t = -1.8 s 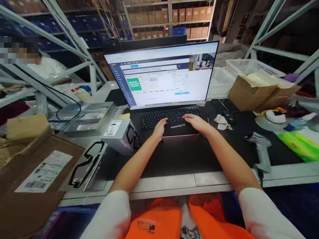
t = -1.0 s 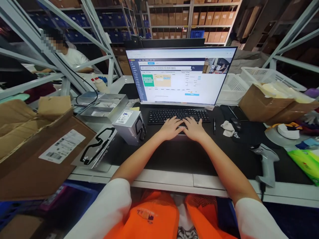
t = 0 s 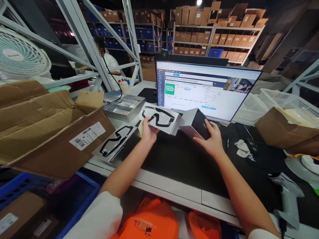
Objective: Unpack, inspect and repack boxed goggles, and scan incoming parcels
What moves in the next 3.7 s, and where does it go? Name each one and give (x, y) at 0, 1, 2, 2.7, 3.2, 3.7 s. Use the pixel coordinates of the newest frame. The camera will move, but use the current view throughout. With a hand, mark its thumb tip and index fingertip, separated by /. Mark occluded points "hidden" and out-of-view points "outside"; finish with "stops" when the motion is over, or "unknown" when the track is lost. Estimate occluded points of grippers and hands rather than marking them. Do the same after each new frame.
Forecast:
black-topped inner goggle box: (194, 124) (193, 138) hidden hidden hidden hidden
silver goggle box sleeve: (159, 119) (166, 127) (173, 131) (171, 125) (185, 139) (187, 140)
grey barcode scanner: (288, 197) (288, 197) (288, 197) (288, 197) (307, 201) (250, 182)
left hand: (148, 118)/(149, 116) (157, 123)/(150, 122) (166, 130)/(157, 123) (176, 144)/(168, 129) (177, 146)/(170, 127) (176, 143)/(174, 129)
right hand: (193, 137)/(202, 120) (184, 144)/(188, 129) (187, 135)/(193, 128) (265, 165)/(270, 168) (291, 196)/(299, 200) (238, 195)/(239, 194)

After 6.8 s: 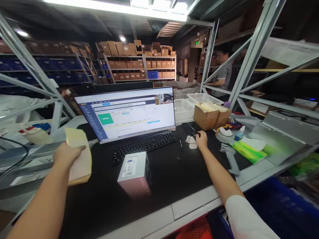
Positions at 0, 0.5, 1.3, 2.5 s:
yellow sticker sheet: hidden (118, 145) (127, 142) (126, 139)
right hand: (197, 127)/(200, 123) (137, 141)/(138, 143) (132, 146)/(135, 149) (133, 144)/(133, 147)

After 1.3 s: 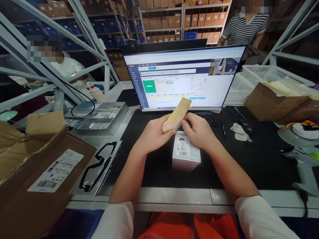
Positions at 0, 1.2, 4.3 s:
yellow sticker sheet: (177, 115) (179, 111) (136, 123)
left hand: (174, 130)/(177, 116) (173, 128)/(173, 112) (147, 120)/(135, 116)
right hand: (182, 121)/(185, 125) (185, 119)/(184, 123) (194, 162)/(193, 148)

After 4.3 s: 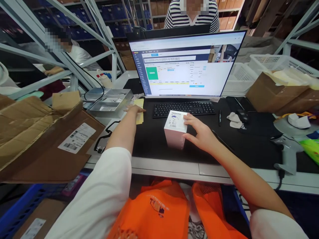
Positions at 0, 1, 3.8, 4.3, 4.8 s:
silver goggle box sleeve: (176, 129) (163, 128) hidden hidden hidden
silver goggle box sleeve: (106, 137) (106, 137) hidden (115, 140) (134, 138)
right hand: (183, 135)/(183, 124) (185, 137)/(183, 134) unknown

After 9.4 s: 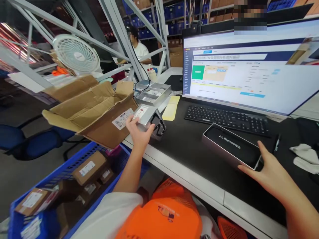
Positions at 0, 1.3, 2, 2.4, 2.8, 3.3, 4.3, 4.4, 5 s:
silver inner box tray: (232, 147) (234, 144) (226, 143) (226, 142) (229, 132) (223, 131) (233, 133) stops
black goggle case: (232, 143) (216, 127) (211, 165) (216, 169) (218, 163) (216, 158) (236, 170) (239, 175) (231, 172)
left hand: (153, 125)/(140, 120) (211, 136)/(208, 110) (201, 165)/(231, 155) (220, 172)/(238, 171) (226, 186)/(240, 170) (228, 185)/(240, 164) (240, 191)/(251, 165) (245, 194)/(254, 169) (257, 168)/(257, 171)
right hand: (241, 165)/(261, 141) (239, 163)/(272, 137) (246, 162)/(258, 137) (248, 164)/(243, 144) (247, 142)/(239, 136) (224, 122)/(228, 121) (251, 181)/(251, 191) (254, 181)/(258, 197) (245, 178)/(250, 190)

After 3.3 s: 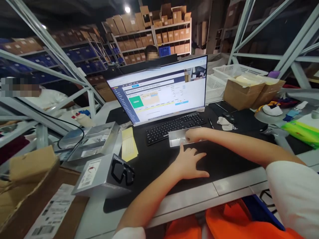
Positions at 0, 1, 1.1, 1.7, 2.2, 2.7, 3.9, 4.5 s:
silver inner box tray: (182, 137) (189, 135) stops
black goggle case: (192, 163) (207, 161) (211, 163) (206, 165) (206, 160) (195, 163) (191, 173) (202, 170)
plastic-wrapped goggles: hidden hidden hidden hidden (211, 156) (197, 159) (183, 165) (200, 172)
left hand: (211, 178)/(206, 154) (219, 175)/(211, 150) (222, 174)/(214, 151) (214, 150)/(216, 150) (183, 153)/(191, 145) (178, 158)/(181, 155) (189, 172)/(183, 160) (189, 175)/(191, 169)
right hand: (178, 132)/(181, 129) (218, 160)/(223, 167) (219, 159)/(228, 168) (214, 161)/(222, 167) (221, 159)/(228, 166) (206, 169)/(213, 174) (190, 165)/(189, 169) (224, 167)/(211, 158)

